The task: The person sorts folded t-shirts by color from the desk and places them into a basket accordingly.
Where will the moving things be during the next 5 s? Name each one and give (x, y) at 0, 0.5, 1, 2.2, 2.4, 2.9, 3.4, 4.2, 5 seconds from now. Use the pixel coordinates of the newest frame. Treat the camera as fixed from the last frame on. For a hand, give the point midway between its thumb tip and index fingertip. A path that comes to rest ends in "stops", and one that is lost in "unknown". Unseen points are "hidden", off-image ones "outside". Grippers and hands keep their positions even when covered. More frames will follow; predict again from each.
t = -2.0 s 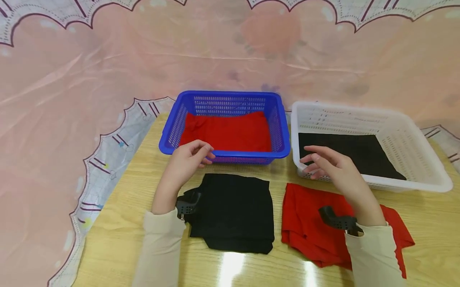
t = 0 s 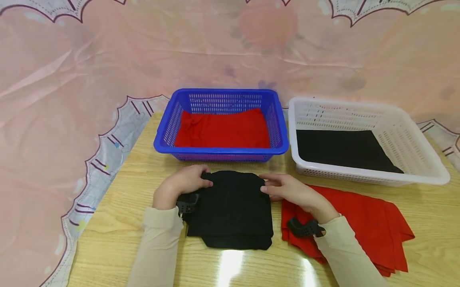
folded black t-shirt: (231, 208) (232, 203) (234, 201) (262, 177) (265, 172) (267, 153) (272, 141) (297, 139) (301, 134)
left hand: (207, 181) (208, 173) (211, 169) (224, 152) (222, 146) (217, 122) (228, 105) (253, 116) (259, 120)
right hand: (255, 181) (254, 176) (250, 188) (282, 154) (286, 151) (300, 143) (306, 136) (325, 127) unknown

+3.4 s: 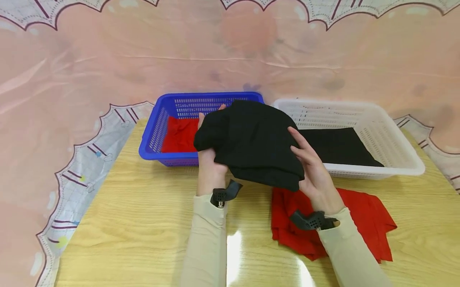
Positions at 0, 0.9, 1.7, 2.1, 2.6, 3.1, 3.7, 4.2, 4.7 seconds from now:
folded black t-shirt: (255, 143) (279, 140) (282, 135) (283, 127) (302, 121) (324, 126) (323, 133) stops
left hand: (211, 109) (236, 119) (243, 123) (245, 113) (260, 100) (283, 108) (297, 120) stops
right hand: (288, 137) (306, 127) unknown

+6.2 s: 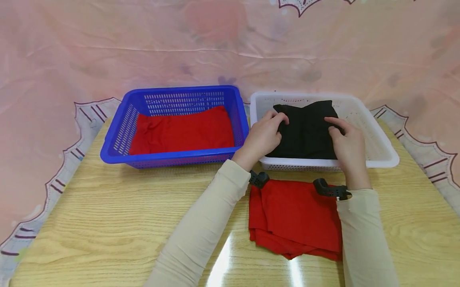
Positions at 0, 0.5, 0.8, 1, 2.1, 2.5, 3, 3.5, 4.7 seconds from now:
left hand: (279, 128) (281, 130) (282, 130) (282, 129) (284, 133) (283, 131) (281, 131) (285, 140) (252, 156)
right hand: (325, 120) (329, 124) (328, 125) (327, 124) (328, 121) (326, 121) (328, 119) (354, 126) (352, 177)

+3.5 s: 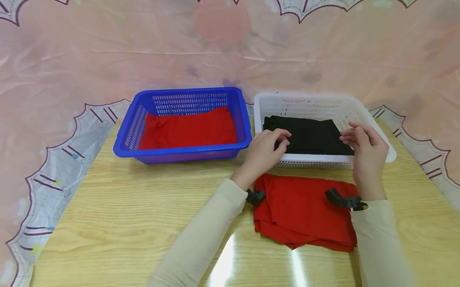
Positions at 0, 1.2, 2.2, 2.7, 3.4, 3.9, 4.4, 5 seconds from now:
folded red t-shirt: (308, 211) (308, 211) (308, 211) (308, 211) (299, 206) (292, 207) (286, 206) (289, 197)
left hand: (284, 139) (253, 154) (248, 165) (249, 168) (253, 174) (252, 173) (251, 171) (249, 168)
right hand: (348, 126) (346, 173) (347, 177) (352, 181) (338, 184) (325, 187) (317, 184) (321, 183)

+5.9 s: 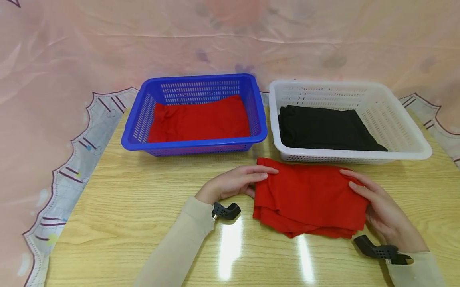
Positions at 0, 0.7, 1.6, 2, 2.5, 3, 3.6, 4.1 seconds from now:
folded red t-shirt: (310, 199) (307, 205) (308, 193) (316, 197) (306, 176) (283, 142) (257, 113) hidden
left hand: (267, 175) (267, 180) (255, 162) (257, 164) (245, 145) (229, 124) (207, 101) unknown
right hand: (340, 178) (336, 192) (345, 177) (352, 176) (348, 157) (319, 126) (298, 90) unknown

